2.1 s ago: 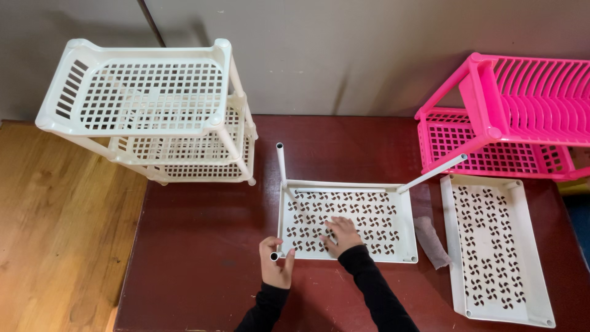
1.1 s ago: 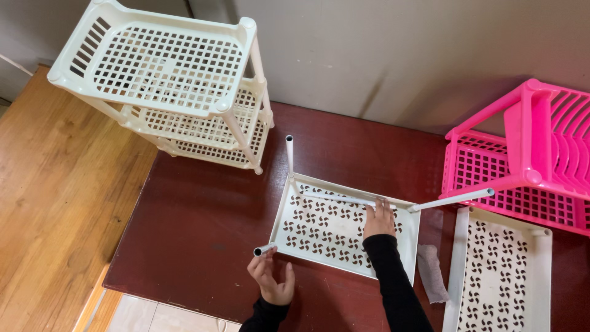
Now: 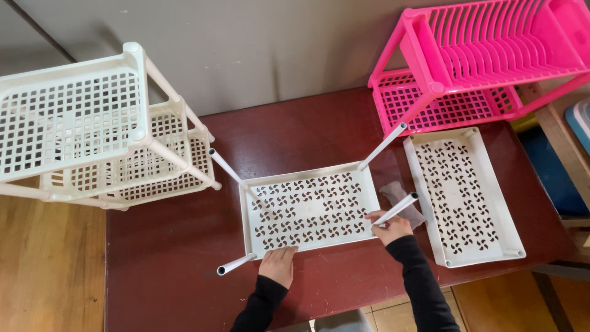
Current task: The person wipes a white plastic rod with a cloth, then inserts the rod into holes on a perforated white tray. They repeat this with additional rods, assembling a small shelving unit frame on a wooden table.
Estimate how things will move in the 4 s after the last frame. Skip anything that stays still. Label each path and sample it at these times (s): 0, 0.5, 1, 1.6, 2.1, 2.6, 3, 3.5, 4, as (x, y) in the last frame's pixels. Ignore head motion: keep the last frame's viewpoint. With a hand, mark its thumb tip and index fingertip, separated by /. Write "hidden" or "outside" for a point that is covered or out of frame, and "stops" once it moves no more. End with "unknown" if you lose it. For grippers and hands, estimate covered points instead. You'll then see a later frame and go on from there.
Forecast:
white plastic rod: (395, 210) (410, 222) (406, 234) (409, 238) (374, 233) (366, 248) (366, 225) (421, 222) (422, 219)
left hand: (289, 259)/(294, 248) (311, 256)/(309, 244) (317, 249)/(315, 248) (316, 250)/(313, 249) (319, 253)/(316, 246) (334, 256)/(334, 246) (332, 250)/(327, 244) (339, 255)/(340, 242) (326, 248)/(325, 246)
right hand: (373, 227)/(369, 219) (384, 233)/(384, 230) (385, 237)/(384, 236) (385, 239)/(384, 236) (377, 237)/(376, 233) (383, 238)/(376, 235) (393, 236)/(409, 224) (390, 232)/(395, 225) (395, 230)/(398, 224)

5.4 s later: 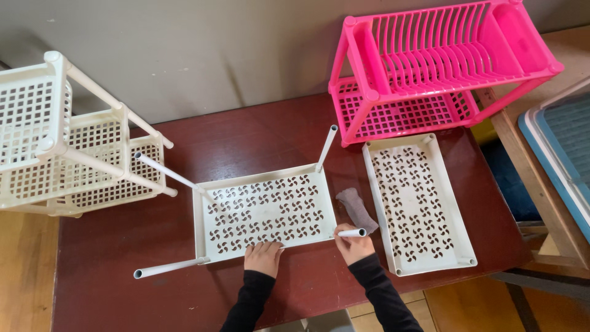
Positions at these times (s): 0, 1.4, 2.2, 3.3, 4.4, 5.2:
white plastic rod: (350, 233) (358, 216) (369, 179) stops
white perforated tray with upright rods: (264, 213) (265, 200) (260, 203) (264, 189) (266, 183) (266, 178)
left hand: (280, 248)/(279, 246) (246, 250)/(245, 238) (209, 260)/(204, 250) (214, 238)/(207, 232) (217, 231)/(212, 229) (218, 227)/(212, 225)
right hand: (336, 235)/(338, 233) (339, 217)/(344, 211) (339, 218)/(350, 209) (338, 204)/(350, 194) (339, 197)/(350, 189) (338, 192)/(349, 185)

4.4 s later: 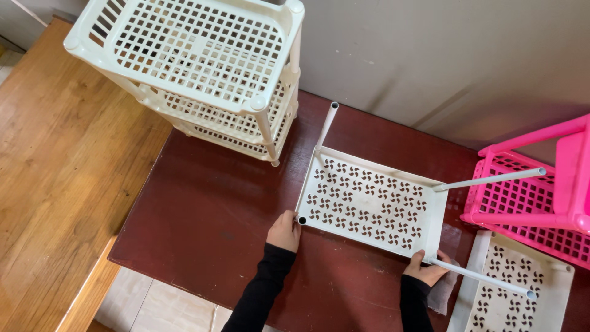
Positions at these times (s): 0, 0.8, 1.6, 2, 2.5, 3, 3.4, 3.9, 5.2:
white perforated tray with upright rods: (369, 203) (371, 199) (371, 196) (373, 196) (371, 195) (376, 190) stops
left hand: (299, 220)/(295, 215) (301, 217)/(297, 212) (301, 212)/(294, 213) (306, 225)/(293, 200) (307, 223)/(297, 204) (306, 205)/(301, 201) (306, 203)/(302, 198) (315, 219)/(296, 190) (316, 221)/(296, 188)
right hand: (421, 251)/(439, 251) (423, 245)/(441, 246) (421, 242)/(440, 242) (421, 239)/(439, 240) (422, 241)/(440, 241) (425, 239)/(442, 239) (428, 238)/(444, 239) (426, 237)/(442, 239) (419, 244)/(455, 243)

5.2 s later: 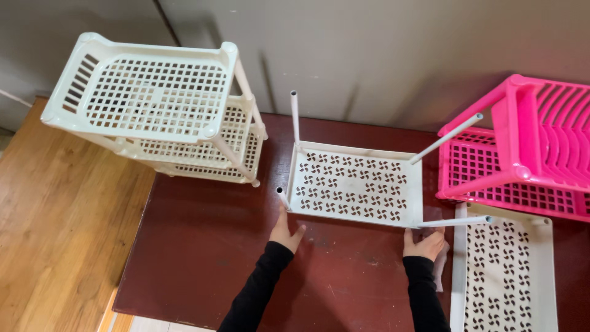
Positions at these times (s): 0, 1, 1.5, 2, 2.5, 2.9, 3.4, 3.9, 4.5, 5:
white perforated tray: (502, 275) (505, 284) (480, 288) (475, 295) (446, 299) (419, 314) (359, 281) (351, 277) stops
gray cloth: (440, 266) (453, 256) (422, 273) (417, 292) (388, 315) outside (344, 327) (337, 305) (327, 265) (369, 262)
left hand: (303, 227)/(279, 199) (310, 230)/(280, 204) (321, 233)/(295, 210) (348, 235)/(330, 205) (351, 230)/(334, 205) (353, 246)/(340, 217) (290, 258)/(298, 227) (281, 260)/(284, 234) (283, 266)/(282, 239) (284, 265)/(283, 238)
right hand: (408, 229)/(440, 221) (445, 267)/(469, 247) (424, 285)/(435, 266) (423, 305)/(430, 285) (402, 326)/(397, 305) outside/(369, 322) outside/(331, 317) (337, 306)/(339, 291) (313, 280)/(310, 261) (357, 269)/(359, 251)

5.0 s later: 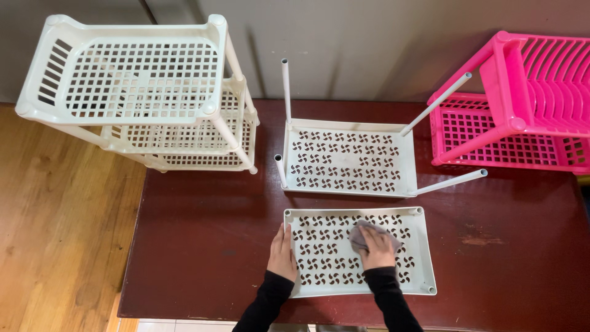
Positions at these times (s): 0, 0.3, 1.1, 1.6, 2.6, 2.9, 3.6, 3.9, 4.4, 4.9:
white perforated tray: (357, 251) (360, 252) (360, 252) (364, 250) (364, 245) stops
gray cloth: (372, 237) (317, 254) (336, 234) (312, 241) (313, 236) (314, 239) (315, 232) (314, 239) (316, 236) (315, 242)
left hand: (291, 249)/(287, 222) (316, 257)/(306, 229) (288, 244)/(279, 225) (290, 243)/(286, 225) (292, 244)/(288, 226) (292, 244)/(288, 226) (294, 242)/(291, 224) stops
right hand: (362, 246)/(362, 227) (322, 250)/(319, 242) (335, 258)/(323, 235) (317, 268)/(296, 252) (315, 258)/(298, 237) (321, 269)/(301, 245) (314, 256)/(301, 229) (321, 270)/(302, 244) (320, 263)/(300, 240) (324, 267)/(300, 249)

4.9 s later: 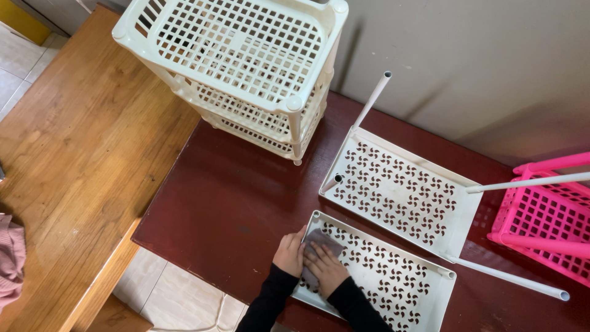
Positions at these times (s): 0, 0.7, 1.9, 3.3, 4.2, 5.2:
gray cloth: (320, 254) (333, 240) (315, 268) (316, 266) (321, 256) (325, 250)
right hand: (318, 280)/(303, 254) (325, 265)/(322, 234) (317, 291)/(297, 272) (318, 294)/(300, 272) (321, 284)/(306, 260) (325, 279)/(311, 251)

